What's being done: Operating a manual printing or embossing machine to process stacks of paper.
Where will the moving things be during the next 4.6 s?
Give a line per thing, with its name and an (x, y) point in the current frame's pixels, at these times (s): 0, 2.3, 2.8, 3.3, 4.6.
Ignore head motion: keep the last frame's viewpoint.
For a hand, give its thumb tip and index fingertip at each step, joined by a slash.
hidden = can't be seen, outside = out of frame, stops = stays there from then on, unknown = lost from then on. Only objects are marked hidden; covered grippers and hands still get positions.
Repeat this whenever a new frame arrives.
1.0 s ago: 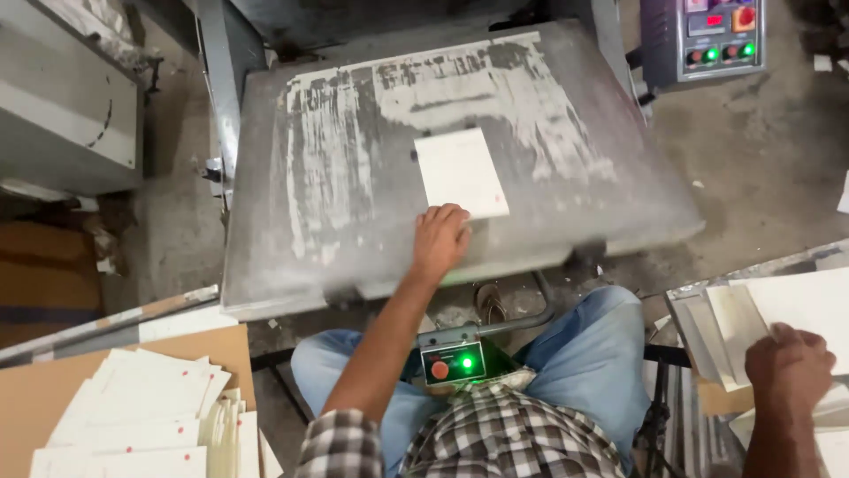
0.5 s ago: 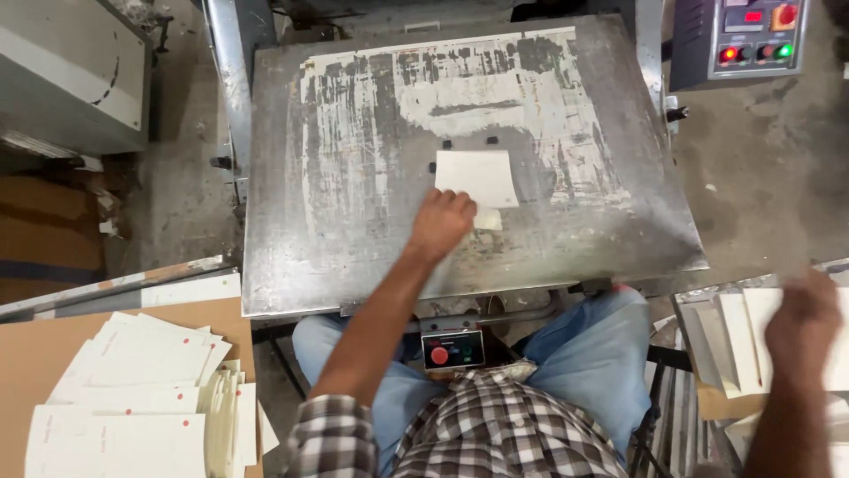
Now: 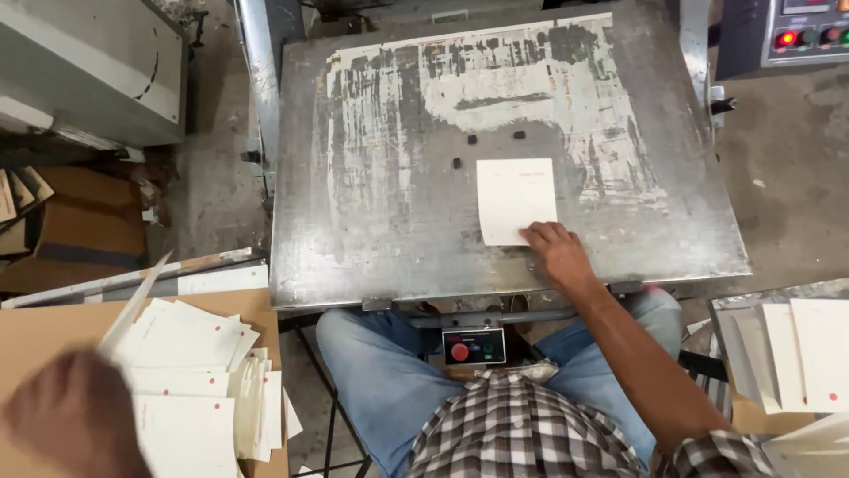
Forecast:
white printed paper sheet: (516, 200) hidden hidden hidden (501, 178)
white printed paper sheet: (823, 352) (823, 352) (830, 345) (809, 347) outside
right hand: (539, 252)/(525, 232) outside outside outside (760, 352)/(831, 321)

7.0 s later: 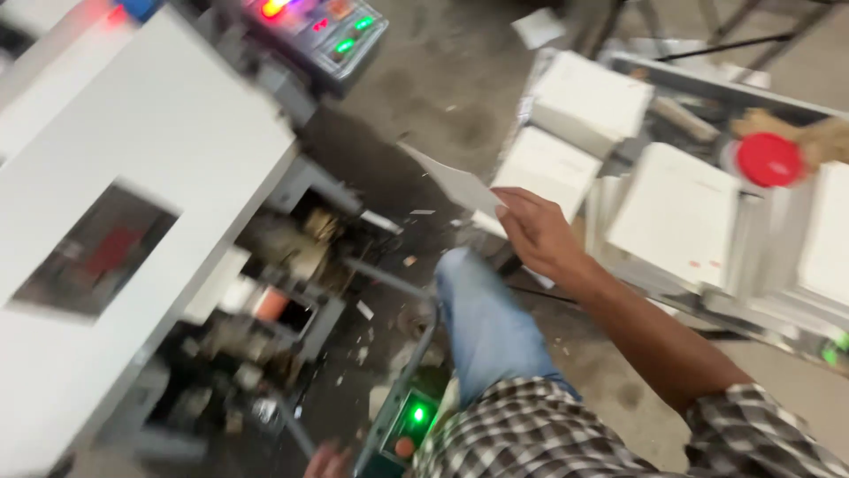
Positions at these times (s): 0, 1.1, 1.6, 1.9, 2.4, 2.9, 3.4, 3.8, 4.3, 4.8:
white printed paper sheet: (454, 182) (311, 263) (293, 316) (268, 306) (268, 306) (269, 318) (297, 345) (294, 344) (304, 343) (314, 325)
right hand: (499, 213)/(489, 199) (357, 292)/(345, 269) (339, 322)/(312, 319) (316, 307)/(289, 305) (317, 311)/(288, 309) (313, 309)/(295, 304) (331, 321)/(325, 314) (324, 325)/(322, 318) (336, 318)/(334, 308) (349, 312)/(341, 309)

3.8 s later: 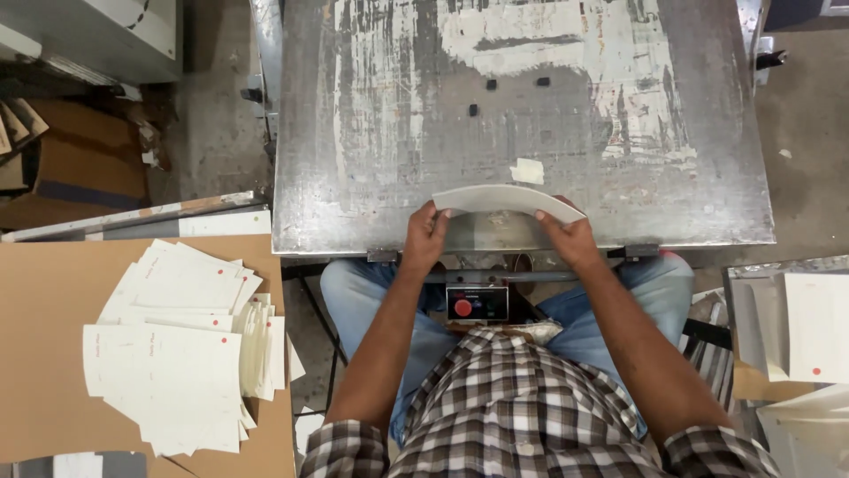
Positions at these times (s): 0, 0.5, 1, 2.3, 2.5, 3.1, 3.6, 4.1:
white printed paper sheet: (507, 200) (509, 207) (534, 207) (517, 153) (517, 152) (516, 154) (515, 152) (509, 17)
left hand: (449, 211)/(452, 201) (452, 216)/(451, 210) (471, 219)/(474, 216) (511, 340)/(500, 338) (510, 339)/(497, 339) (510, 338)/(497, 335) (509, 334)/(498, 332) (505, 328)/(503, 322)
right hand: (538, 215)/(538, 207) (548, 220)/(549, 210) (574, 233)/(565, 221) (554, 197)/(536, 171) (557, 200)/(537, 171) (548, 205)/(535, 171) (518, 184)/(536, 145) (521, 40)/outside

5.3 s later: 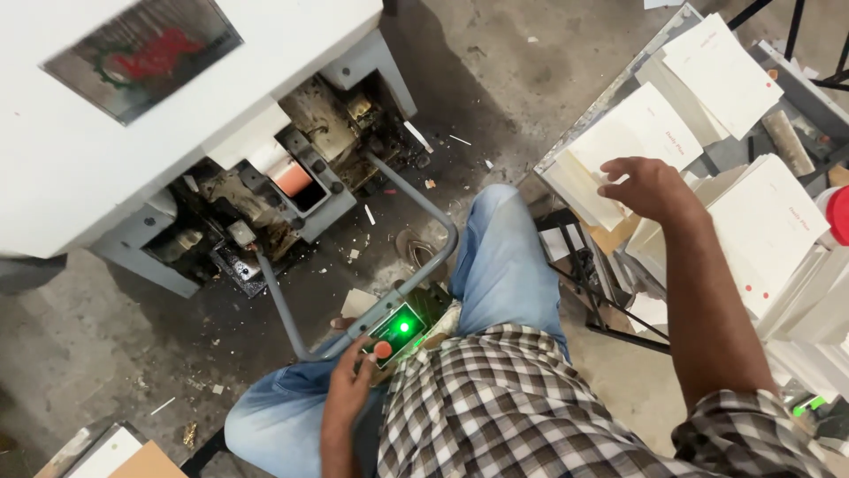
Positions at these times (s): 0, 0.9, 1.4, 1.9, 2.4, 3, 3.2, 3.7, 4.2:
white printed paper sheet: hidden (267, 215) (95, 280) outside outside outside stops
white printed paper sheet: (634, 141) (466, 151) (365, 157) (289, 207) (288, 205) (292, 214) (262, 186) hidden hidden
white printed paper sheet: hidden (624, 166) (624, 166) (624, 166) (624, 166) (624, 166) (624, 166) (624, 166) (626, 148)
left hand: (373, 356)/(367, 338) (339, 248)/(324, 234) (110, 283)/(112, 281) outside outside outside outside (274, 400)/(267, 389) (294, 390)/(290, 379)

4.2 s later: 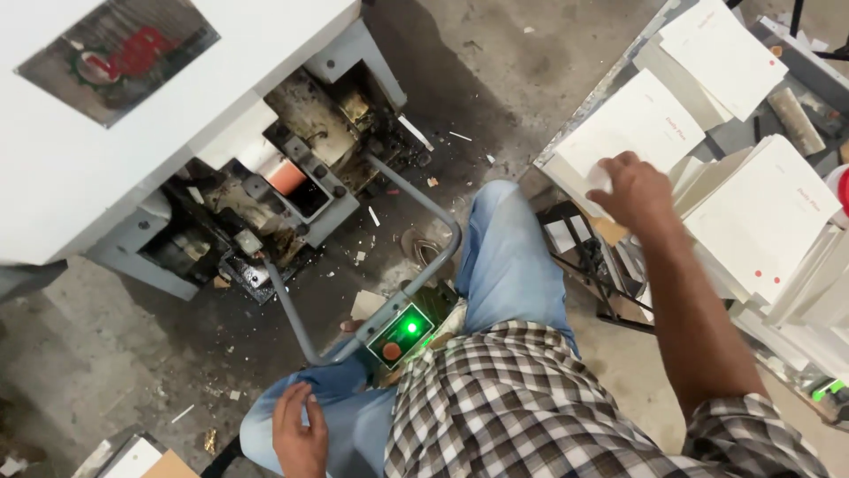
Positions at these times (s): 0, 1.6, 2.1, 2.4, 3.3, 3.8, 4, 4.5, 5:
white printed paper sheet: hidden (230, 201) outside outside outside stops
white printed paper sheet: (629, 135) (605, 54) (337, 209) (311, 204) (310, 214) (213, 133) hidden hidden hidden
white printed paper sheet: hidden (624, 157) (624, 157) (624, 157) (624, 157) (624, 157) (624, 157) (631, 136) (634, 135)
left hand: (311, 397)/(307, 386) (268, 223)/(268, 226) outside outside outside (254, 463)/(241, 459) (281, 423)/(271, 415) (312, 400)/(306, 391) (305, 407)/(300, 395)
right hand: (589, 197)/(607, 166) (612, 124)/(608, 123) (384, 244)/(355, 232) (361, 227)/(332, 223) (331, 249)/(321, 213) (261, 170)/(256, 127) (377, 189)/(372, 170) (584, 201)/(613, 164) (613, 195)/(620, 163)

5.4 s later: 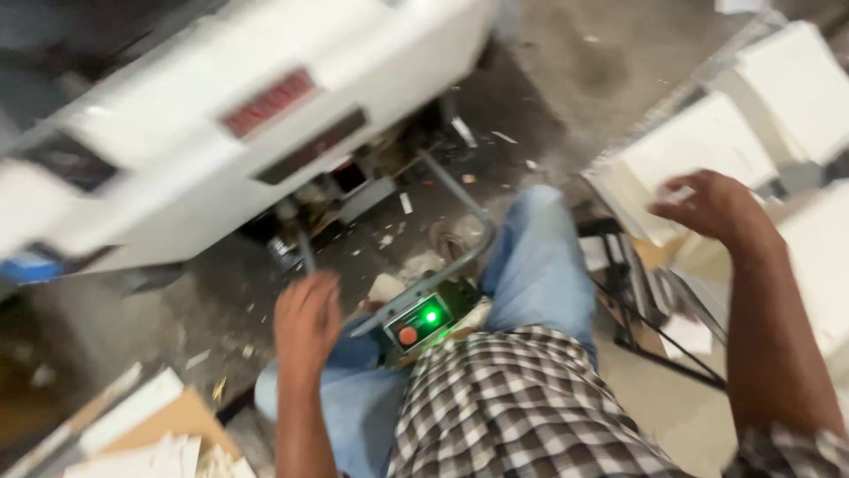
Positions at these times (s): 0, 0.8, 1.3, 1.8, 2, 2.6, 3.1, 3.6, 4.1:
white printed paper sheet: hidden (297, 173) outside outside outside outside stops
white printed paper sheet: (692, 157) (699, 88) (381, 185) (348, 174) (349, 174) (353, 187) (248, 28) hidden hidden
white printed paper sheet: hidden (673, 180) (673, 180) (673, 180) (673, 180) (673, 180) (673, 180) (697, 152) (696, 150)
left hand: (332, 294)/(332, 281) (350, 203)/(350, 198) outside outside outside outside (275, 407)/(267, 401) (301, 369)/(297, 360) (300, 376)/(296, 365)
right hand: (655, 211)/(671, 189) (711, 139)/(702, 145) (429, 218)/(404, 203) (402, 200)/(377, 191) (403, 195)/(378, 188) (377, 217)/(373, 181) (384, 154)/(378, 129) (629, 207)/(670, 177) (652, 206)/(670, 175)

